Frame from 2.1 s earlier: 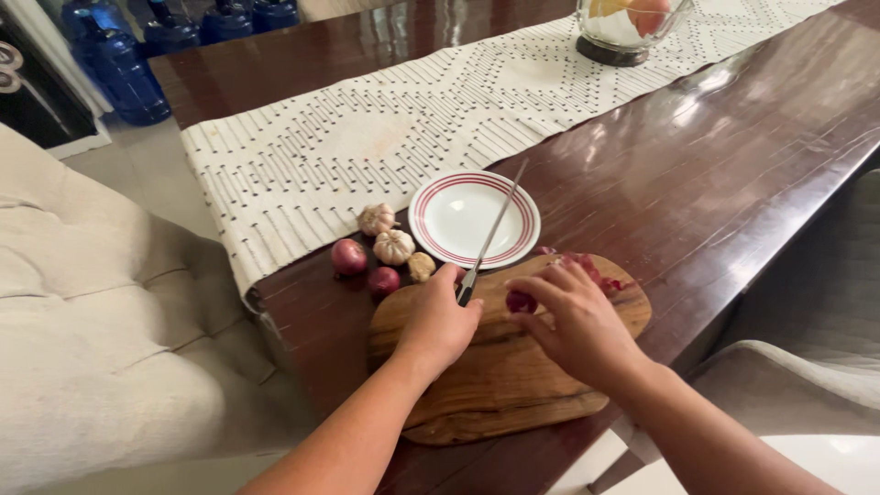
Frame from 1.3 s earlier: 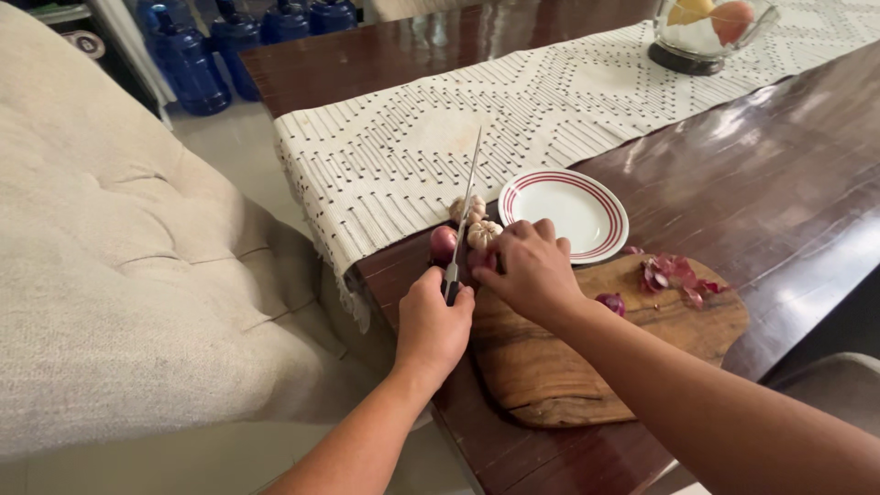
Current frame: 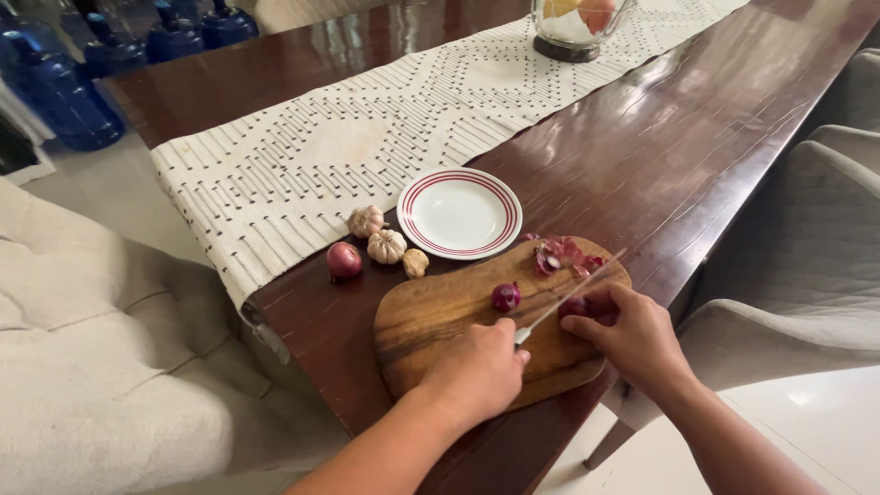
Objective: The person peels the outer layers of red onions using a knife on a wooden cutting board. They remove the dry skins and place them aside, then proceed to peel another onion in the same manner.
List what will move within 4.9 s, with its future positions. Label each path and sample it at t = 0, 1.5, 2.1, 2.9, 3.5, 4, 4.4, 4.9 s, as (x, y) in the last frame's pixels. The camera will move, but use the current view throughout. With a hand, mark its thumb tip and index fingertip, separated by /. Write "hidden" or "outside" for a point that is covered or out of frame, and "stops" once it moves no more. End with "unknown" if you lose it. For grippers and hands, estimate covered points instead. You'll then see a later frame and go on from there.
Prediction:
black-handled kitchen knife: (543, 316) (550, 321) (543, 322) (547, 317) (524, 332) (527, 330) (528, 323) (538, 323)
left hand: (525, 353)/(506, 349) (506, 356)/(505, 350) (495, 366)/(496, 353) (506, 351)/(508, 344) (484, 372)/(484, 361) (486, 368)/(485, 358) (512, 364)/(495, 357) (511, 369)/(499, 357)
right hand: (571, 323)/(581, 306) (575, 320)/(590, 305) (574, 322)/(586, 306) (572, 322)/(587, 307) (564, 320)/(583, 304) (565, 323)/(586, 295) (567, 318)/(590, 283) (588, 296)/(589, 301)

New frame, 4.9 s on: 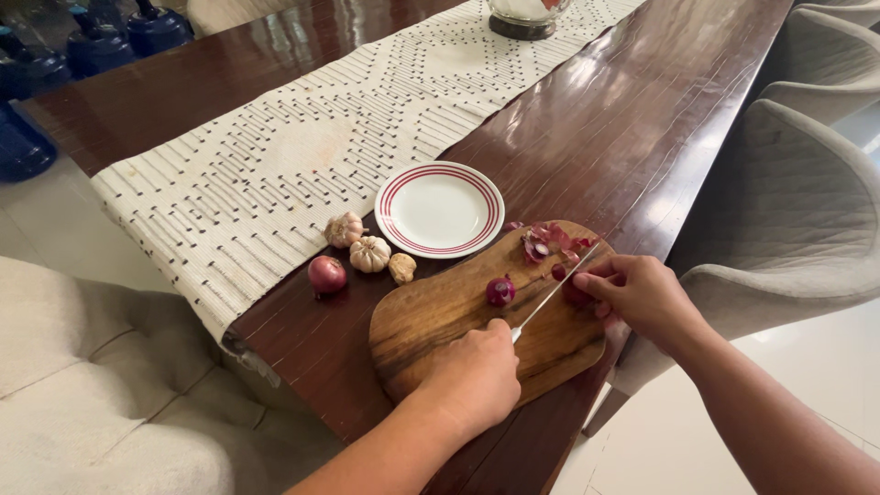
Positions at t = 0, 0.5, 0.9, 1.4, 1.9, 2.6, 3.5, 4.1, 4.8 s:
black-handled kitchen knife: (533, 313) (542, 293) (523, 295) (519, 299) (536, 298) (561, 286) (540, 306) (552, 284) (540, 292)
small dark red onion: (579, 290) (580, 289) (585, 295) (597, 279) (583, 277) (589, 278) (588, 275) (576, 286) (578, 277)
left hand: (512, 364)/(498, 353) (524, 341)/(510, 330) (507, 340)/(490, 333) (506, 349)/(489, 346) (519, 342)/(503, 337) (532, 330)/(527, 315) (506, 354)/(501, 339) (525, 329)/(517, 311) (513, 342)/(507, 325)
right hand: (578, 278)/(579, 283) (583, 272)/(579, 284) (580, 303)/(584, 281) (595, 286)/(592, 259) (581, 286)/(595, 271) (583, 280)/(595, 273) (584, 280)/(596, 273) (582, 274)/(592, 274) (568, 283)/(586, 276)

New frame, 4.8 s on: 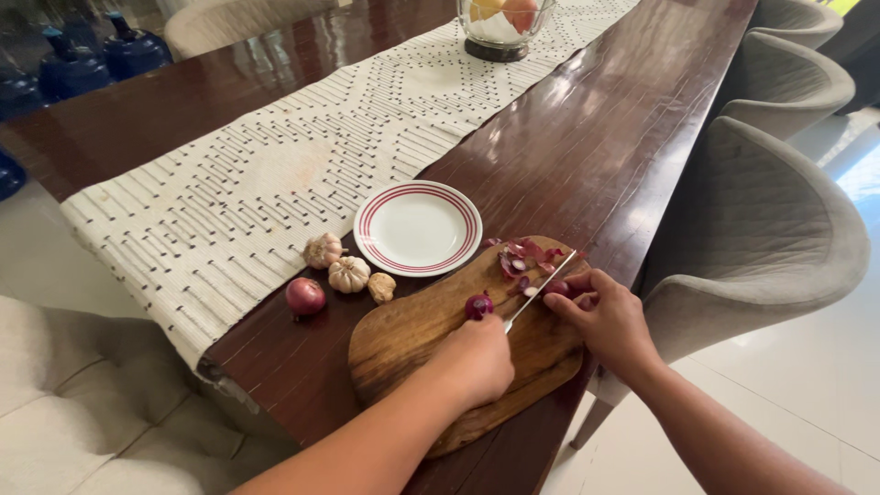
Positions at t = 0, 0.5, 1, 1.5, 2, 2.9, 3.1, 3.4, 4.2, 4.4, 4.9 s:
black-handled kitchen knife: (523, 308) (511, 321) (505, 346) (514, 328) (510, 299) (516, 237) (515, 232) (524, 231) (582, 246) (587, 246) (572, 242)
small dark red onion: (560, 292) (559, 297) (560, 293) (568, 299) (567, 275) (563, 250) (561, 243) (560, 248) (567, 257) stops
left hand: (498, 359)/(491, 342) (496, 373)/(479, 364) (499, 392)/(475, 409) (483, 375)/(478, 362) (514, 311)/(483, 329) (504, 256)/(516, 263) (505, 244)/(513, 257) (514, 246)/(515, 252) (558, 253)/(552, 233) (567, 257)/(566, 237) (556, 250)/(558, 243)
right hand: (550, 299)/(568, 291) (548, 312)/(564, 288) (549, 314)/(564, 282) (567, 313)/(567, 287) (570, 284)/(566, 259) (566, 262)/(569, 232) (570, 255)/(565, 221) (574, 253)/(560, 231) (585, 257)/(567, 246) (586, 258)/(567, 241) (576, 261)/(570, 242)

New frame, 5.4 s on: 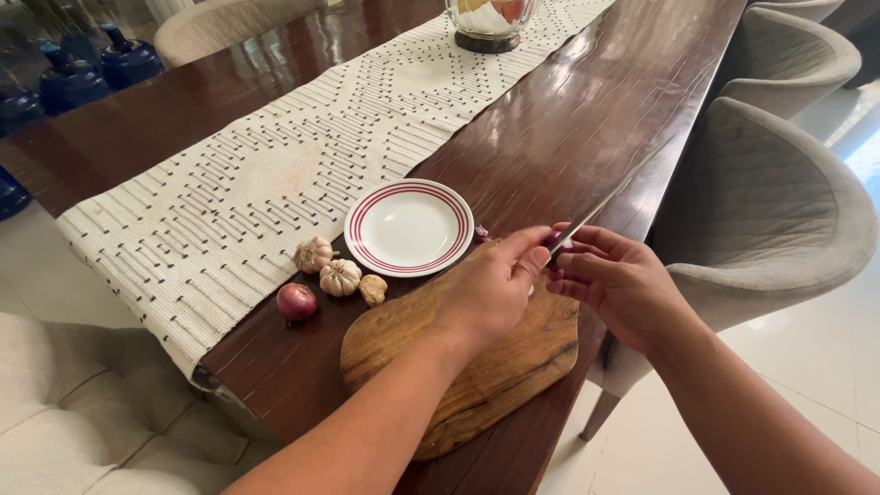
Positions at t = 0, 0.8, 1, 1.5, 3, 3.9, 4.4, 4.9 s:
black-handled kitchen knife: (567, 235) (551, 232) (560, 236) (556, 223) (530, 212) (543, 224) (556, 232) (578, 235)
left hand: (546, 247)/(547, 230) (529, 238)/(547, 236) (545, 246)/(563, 232) (541, 235)/(551, 223) (519, 220)/(530, 213) (530, 226)/(529, 219) (541, 242)/(544, 242) (551, 258)/(545, 234)
right hand: (570, 253)/(558, 234) (582, 247)/(560, 226) (573, 250)/(554, 222) (571, 245)/(554, 226) (579, 251)/(558, 218) (592, 229)/(562, 235) (585, 247)/(557, 243) (586, 244)/(563, 231)

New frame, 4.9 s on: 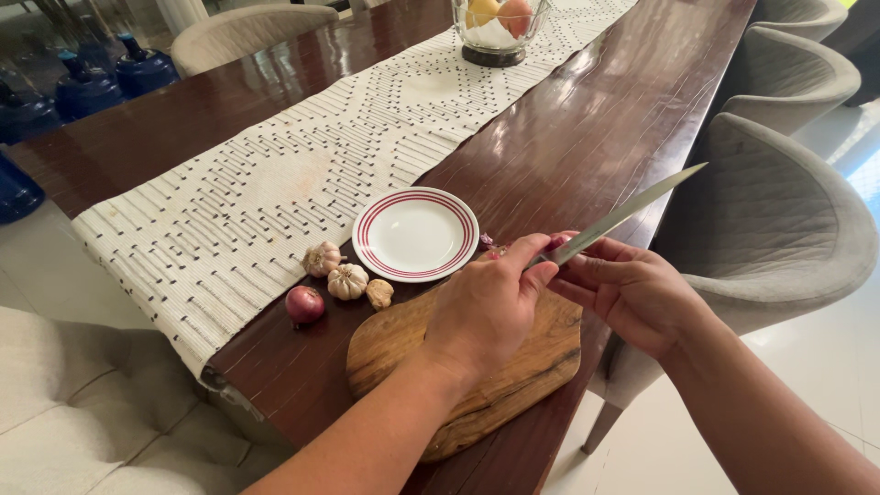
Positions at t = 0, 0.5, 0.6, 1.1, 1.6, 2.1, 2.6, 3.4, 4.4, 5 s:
black-handled kitchen knife: (577, 243) (576, 241) (578, 241) (571, 241) (573, 246) (553, 243) (568, 250) (552, 231) (566, 239) (534, 228)
left hand: (551, 264)/(545, 242) (555, 260)/(547, 236) (556, 262)/(548, 234) (551, 258)/(554, 244) (546, 264)/(549, 244) (534, 254)/(542, 251) (551, 258)/(555, 242) (539, 236)/(550, 225) (550, 250)/(556, 235) (521, 242)/(529, 232)
right hand: (585, 253)/(563, 240) (573, 256)/(565, 237) (572, 257)/(566, 237) (565, 263)/(574, 240) (568, 263)/(569, 244) (565, 267)/(567, 245) (570, 263)/(569, 245) (565, 254)/(544, 244) (577, 254)/(577, 225) (578, 246)/(565, 226)

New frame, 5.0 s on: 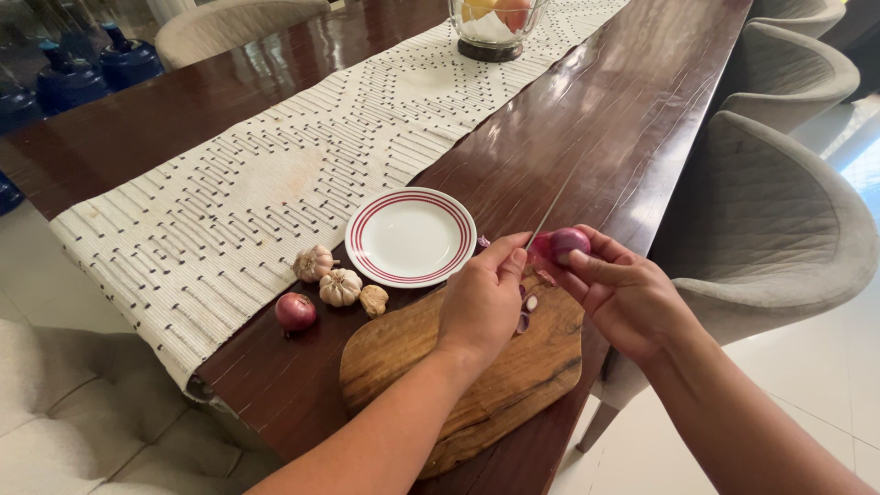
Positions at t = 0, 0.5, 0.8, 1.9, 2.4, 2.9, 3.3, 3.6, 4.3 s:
black-handled kitchen knife: (536, 232) (535, 227) (532, 226) (527, 232) (514, 222) (503, 219) (493, 215) (493, 220) (498, 213)
small dark red onion: (569, 246) (569, 248) (570, 243) (572, 241) (574, 236) (588, 240) (585, 247) (581, 255) (589, 262)
strip of red onion skin: (545, 245) (545, 239) (543, 238) (542, 232) (534, 231) (537, 227) (531, 229) (511, 241) (504, 218)
left hand: (523, 247)/(530, 236) (524, 238)/(529, 225) (517, 247)/(522, 237) (516, 232)/(540, 230) (502, 233)/(521, 227) (495, 228)/(509, 224) (482, 226)/(487, 220) (488, 221)/(493, 217) (497, 220)/(505, 229)
right hand: (581, 251)/(567, 230) (585, 241)/(560, 233) (589, 239)/(562, 231) (586, 237)/(563, 233) (604, 224)/(574, 232) (607, 228)/(582, 237) (606, 235)/(581, 240) (604, 247)/(576, 247) (592, 254)/(585, 247)

